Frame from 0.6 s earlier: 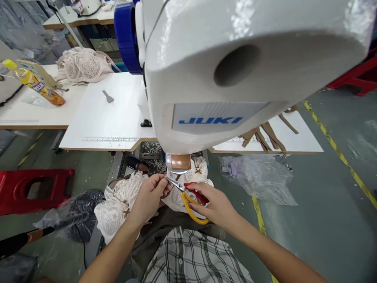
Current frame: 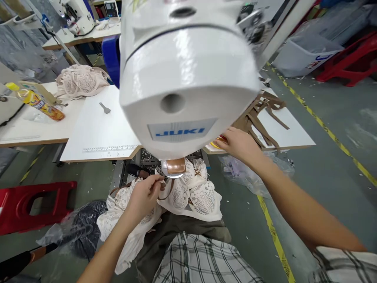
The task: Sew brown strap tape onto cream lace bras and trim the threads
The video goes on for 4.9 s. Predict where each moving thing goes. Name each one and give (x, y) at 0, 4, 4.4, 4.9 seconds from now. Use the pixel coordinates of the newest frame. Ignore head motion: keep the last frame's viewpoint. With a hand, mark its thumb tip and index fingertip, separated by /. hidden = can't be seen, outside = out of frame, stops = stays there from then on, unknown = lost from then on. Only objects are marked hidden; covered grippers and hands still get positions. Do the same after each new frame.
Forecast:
red and yellow handled scissors: (217, 143) hidden hidden (221, 128)
cream lace bra with brown straps: (187, 193) (192, 188) (193, 200) (195, 195)
left hand: (157, 183)/(163, 179) (172, 177)/(173, 172) (187, 203)/(187, 207) (188, 204)/(190, 201)
right hand: (216, 142)/(215, 136) (189, 154)/(188, 161) (202, 243)/(200, 243) (205, 240)/(203, 240)

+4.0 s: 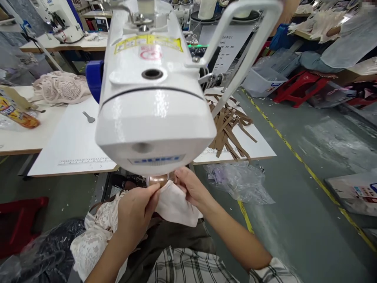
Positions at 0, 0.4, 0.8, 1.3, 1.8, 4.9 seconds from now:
cream lace bra with brown straps: (176, 203) (178, 215) (179, 210) (183, 206) (185, 219) (189, 195)
left hand: (156, 192)/(158, 187) (172, 219)/(172, 223) (172, 220)/(175, 216) (184, 229)/(183, 229) (189, 228)/(192, 234) (174, 207)/(180, 201)
right hand: (173, 169)/(172, 174) (185, 262)/(184, 263) (188, 259)/(186, 259) (193, 218)/(189, 216) unknown

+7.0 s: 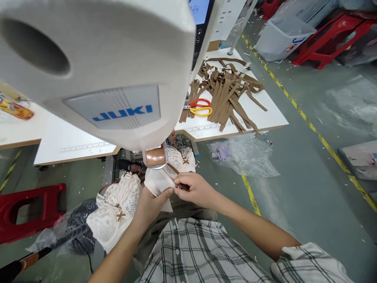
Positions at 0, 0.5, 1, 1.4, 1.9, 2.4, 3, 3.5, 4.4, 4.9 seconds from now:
cream lace bra with brown straps: (168, 175) (168, 172) (169, 173) (170, 172) (161, 185) (138, 167) (141, 166) (141, 169) (144, 170) (156, 168)
left hand: (174, 188)/(173, 186) (171, 184)/(172, 183) (174, 184)/(173, 186) (175, 179)/(173, 179) (109, 216)/(134, 173) (150, 183)/(157, 169) (155, 179)/(158, 159) (161, 180)/(159, 158) (160, 178)/(155, 153) (163, 171)/(153, 150)
right hand: (177, 189)/(177, 194) (179, 184)/(178, 180) (177, 185)/(179, 186) (177, 181)/(180, 185) (172, 195)/(170, 195) (162, 162)/(173, 161) (164, 156)/(160, 158) (170, 159)/(159, 156) unknown

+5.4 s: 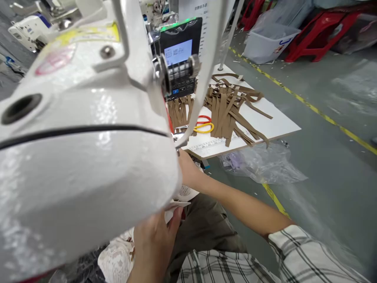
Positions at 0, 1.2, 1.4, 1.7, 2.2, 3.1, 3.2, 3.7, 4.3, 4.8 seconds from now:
red and yellow handled scissors: (199, 125) (199, 125) (199, 125) (199, 125) (199, 125) (199, 125) (196, 127) (219, 185) (186, 250) (182, 258)
cream lace bra with brown straps: (180, 200) (180, 214) (191, 206) (184, 196) (181, 197) (189, 197) (190, 196) (178, 202) (179, 203) (172, 207)
left hand: (176, 205)/(163, 183) (214, 253)/(195, 224) (204, 260)/(207, 236) (179, 214)/(182, 230) (174, 213)/(179, 223) (178, 207)/(174, 223) (175, 210)/(174, 222) (164, 212)/(169, 210) (169, 216)/(171, 221) (158, 216)/(162, 221)
right hand: (161, 161)/(158, 156) (193, 209)/(188, 202) (199, 212)/(195, 213) (183, 215)/(178, 216) (179, 213)/(176, 205) (195, 170)/(187, 167) (203, 132)/(194, 124) (229, 175)/(222, 163) (209, 231)/(196, 219) (211, 242)/(195, 221)

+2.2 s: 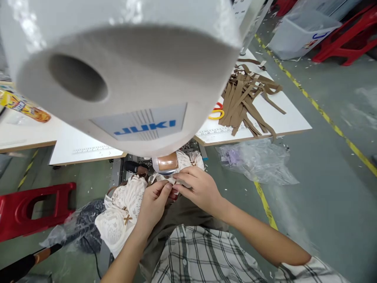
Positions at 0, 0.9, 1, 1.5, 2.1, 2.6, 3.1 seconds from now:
red and yellow handled scissors: (215, 112) (215, 112) (205, 106) (225, 156) (189, 201) (186, 206) (171, 203)
cream lace bra with brown straps: (180, 171) (187, 173) (188, 172) (176, 175) (177, 176) (170, 178) (171, 177)
left hand: (171, 183)/(174, 193) (175, 179)/(169, 193) (173, 181)/(169, 192) (162, 180)/(167, 181) (166, 185)/(167, 191) (156, 184)/(159, 189) (156, 182)/(157, 190)
right hand: (175, 184)/(173, 178) (196, 150)/(189, 147) (211, 115)/(203, 106) (230, 157)/(225, 145) (201, 202)/(191, 192) (201, 212)/(190, 193) (185, 207)/(177, 190)

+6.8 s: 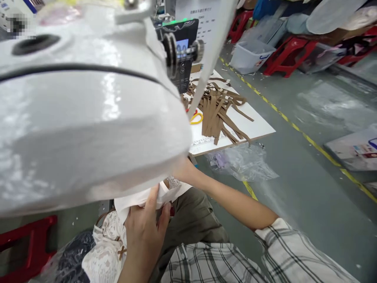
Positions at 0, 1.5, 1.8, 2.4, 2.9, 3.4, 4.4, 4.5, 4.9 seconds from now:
cream lace bra with brown straps: (154, 195) (160, 194) (165, 198) (186, 199) (182, 198) (205, 211) (178, 185) stops
cream lace bra with brown straps: (109, 252) (109, 252) (109, 252) (109, 252) (109, 252) (109, 252) (115, 270) (115, 274) (163, 226)
left hand: (164, 203)/(154, 182) (164, 199)/(151, 182) (183, 226)/(167, 205) (185, 237)/(188, 221) (176, 236)/(185, 242) (164, 205)/(165, 193) outside outside unknown

